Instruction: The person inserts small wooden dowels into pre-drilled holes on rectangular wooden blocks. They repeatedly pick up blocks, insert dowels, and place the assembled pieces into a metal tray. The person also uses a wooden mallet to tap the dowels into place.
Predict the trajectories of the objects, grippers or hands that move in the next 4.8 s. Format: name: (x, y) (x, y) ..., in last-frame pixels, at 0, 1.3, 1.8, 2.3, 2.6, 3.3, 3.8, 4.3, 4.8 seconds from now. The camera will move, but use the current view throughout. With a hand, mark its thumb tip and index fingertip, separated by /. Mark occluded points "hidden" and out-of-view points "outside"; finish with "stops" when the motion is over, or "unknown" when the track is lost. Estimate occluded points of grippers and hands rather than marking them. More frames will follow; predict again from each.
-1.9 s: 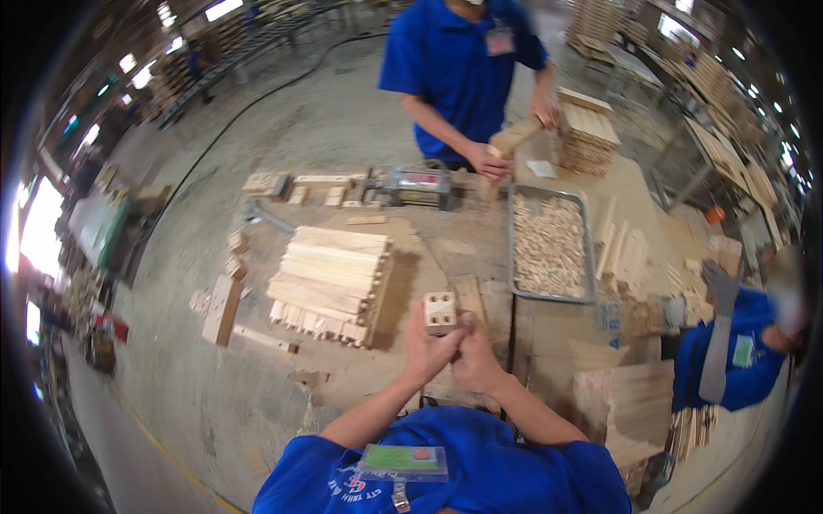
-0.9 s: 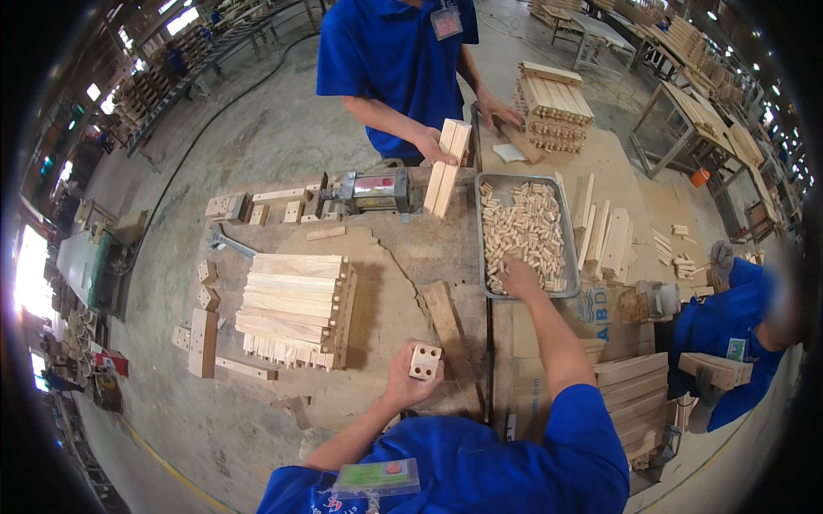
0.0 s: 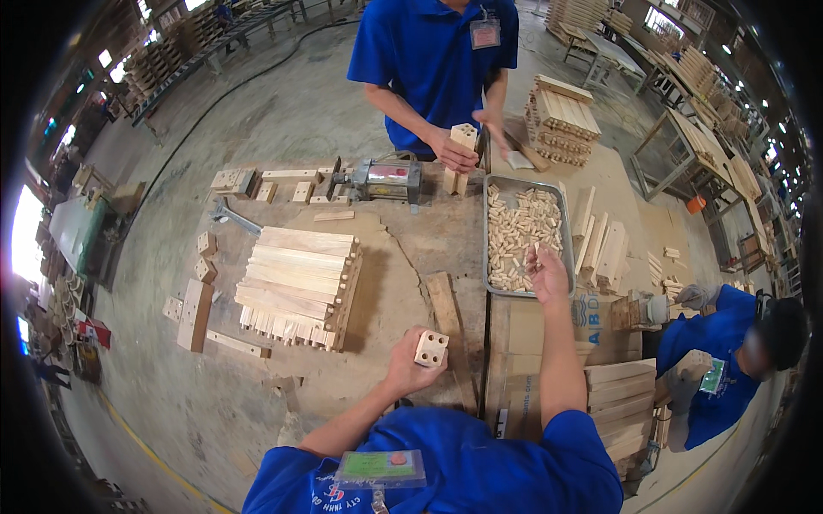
small wooden dowel: hidden (550, 239) (471, 332) (463, 352) (463, 354) (468, 343) (462, 329) stops
small wooden dowel: hidden hidden hidden hidden hidden hidden (483, 332) (464, 336) (461, 337)
left hand: (445, 356)/(436, 338) (444, 354)/(437, 339) (453, 360)/(443, 335) (465, 367)/(457, 343) (470, 368)/(460, 344) (472, 366)/(458, 342) (460, 357)/(447, 333) stops
right hand: (543, 247)/(538, 240) (553, 239)/(549, 234) (471, 336)/(473, 330) (468, 355)/(466, 351) (470, 357)/(466, 351) (469, 347)/(470, 338) (484, 334)/(472, 322) (468, 337)/(466, 328) (466, 339)/(464, 329)

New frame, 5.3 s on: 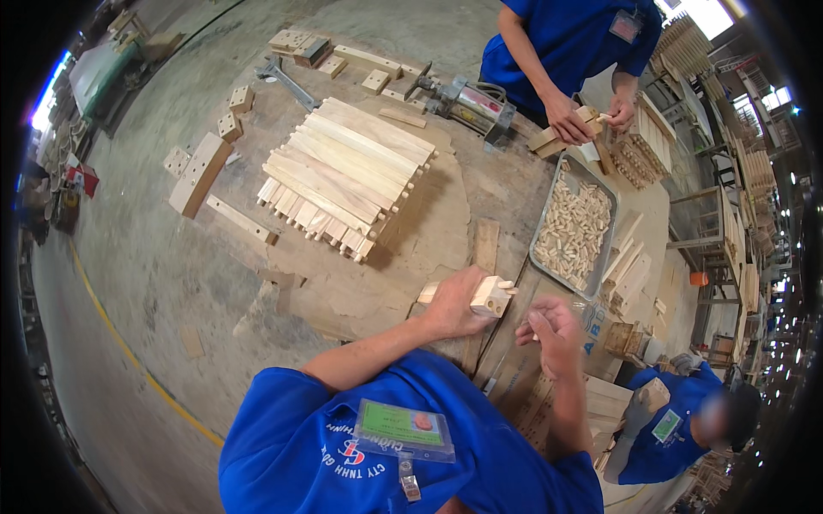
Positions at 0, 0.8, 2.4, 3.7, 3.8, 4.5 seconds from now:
flat wooden mallet stick: (485, 261) (485, 261) (485, 261) (485, 261) (485, 261) (493, 279)
small wooden dowel: (505, 284) (507, 282) (497, 287) (504, 286) (504, 286) (480, 273)
small wooden dowel: (511, 292) (512, 289) (503, 295) (509, 294) (510, 294) (489, 280)
small wooden dowel: (535, 334) (528, 315) (491, 298) (497, 296) (497, 295) (481, 286)
small wooden dowel: hidden hidden (546, 253) (496, 306) (496, 305) (474, 297)
left hand: (495, 311)/(491, 283) (495, 313)/(492, 279) (487, 310)/(490, 284) (495, 314)/(492, 284) (494, 313)/(491, 283) (480, 301)/(479, 277)
right hand: (534, 316)/(531, 307) (525, 319)/(527, 310) (540, 253)/(544, 249) (505, 317)/(508, 310) (503, 316)/(506, 308) (482, 330)/(502, 309)

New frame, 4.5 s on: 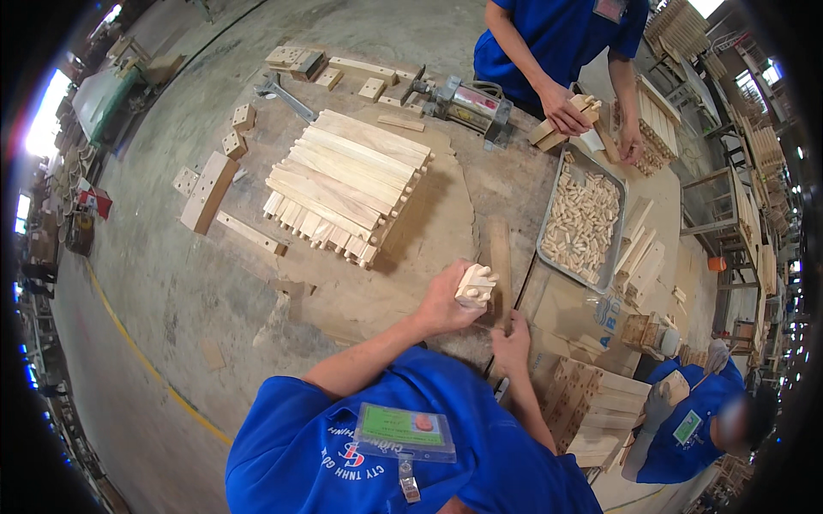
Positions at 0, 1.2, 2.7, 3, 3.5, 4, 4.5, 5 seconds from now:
pair of drilled wooden blocks: (472, 289) (468, 294) (477, 282) (481, 276) (475, 276) stops
flat wooden mallet stick: (502, 276) (502, 303) (565, 329) stops
left hand: (485, 298)/(482, 275) (487, 302)/(483, 274) (460, 302)/(450, 273) (493, 294)/(486, 261) (495, 293)/(489, 269) (496, 294)/(492, 271) (495, 290)/(490, 268) (495, 291)/(487, 265)
right hand: (493, 328)/(513, 306) (520, 376)/(546, 335) (468, 288)/(493, 270) (495, 283)/(511, 250) (553, 221)/(564, 211) (551, 225)/(555, 223) (592, 233)/(584, 226) (592, 230)/(588, 223)

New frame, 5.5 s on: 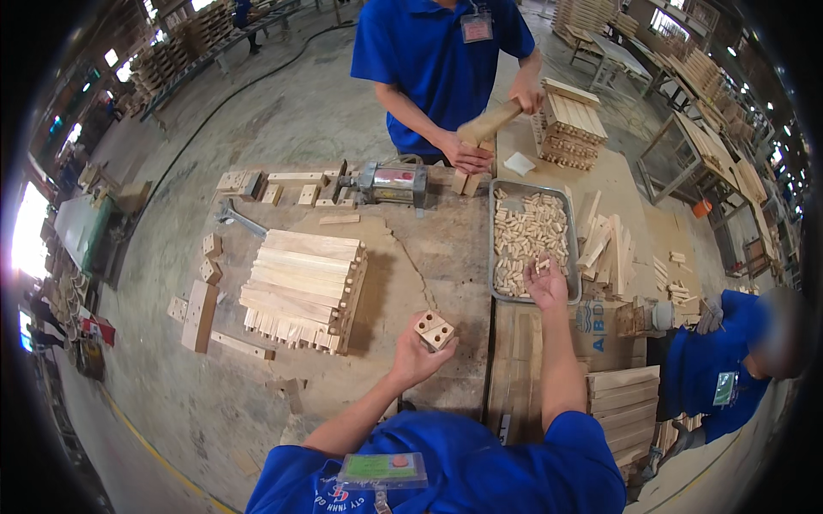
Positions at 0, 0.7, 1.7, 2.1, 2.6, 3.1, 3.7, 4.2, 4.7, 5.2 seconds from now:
pair of drilled wooden blocks: (433, 330) (442, 330) (453, 336) (456, 344) stops
small wooden dowel: hidden hidden (483, 329) (457, 330) (458, 332) (477, 324) hidden hidden (466, 325) (457, 329)
small wooden dowel: hidden hidden (508, 324) (507, 323) (506, 320) (504, 317) (454, 337) (454, 340) (474, 324) (470, 327)
left hand: (456, 341)/(443, 321) (461, 340)/(445, 321) (468, 349)/(451, 319) (471, 358)/(461, 324) (476, 358)/(465, 327) (478, 356)/(467, 324) (478, 352)/(468, 323) (480, 356)/(468, 325) (475, 354)/(464, 323) (473, 358)/(463, 323)
right hand: (555, 254)/(547, 251) (521, 262)/(532, 274) (489, 331)/(490, 327) (463, 334)/(461, 327) (463, 337)/(468, 332) (497, 314)/(491, 305) (465, 340)/(461, 336) (460, 343)/(463, 339) (481, 321)/(484, 317) (498, 329)/(493, 321)

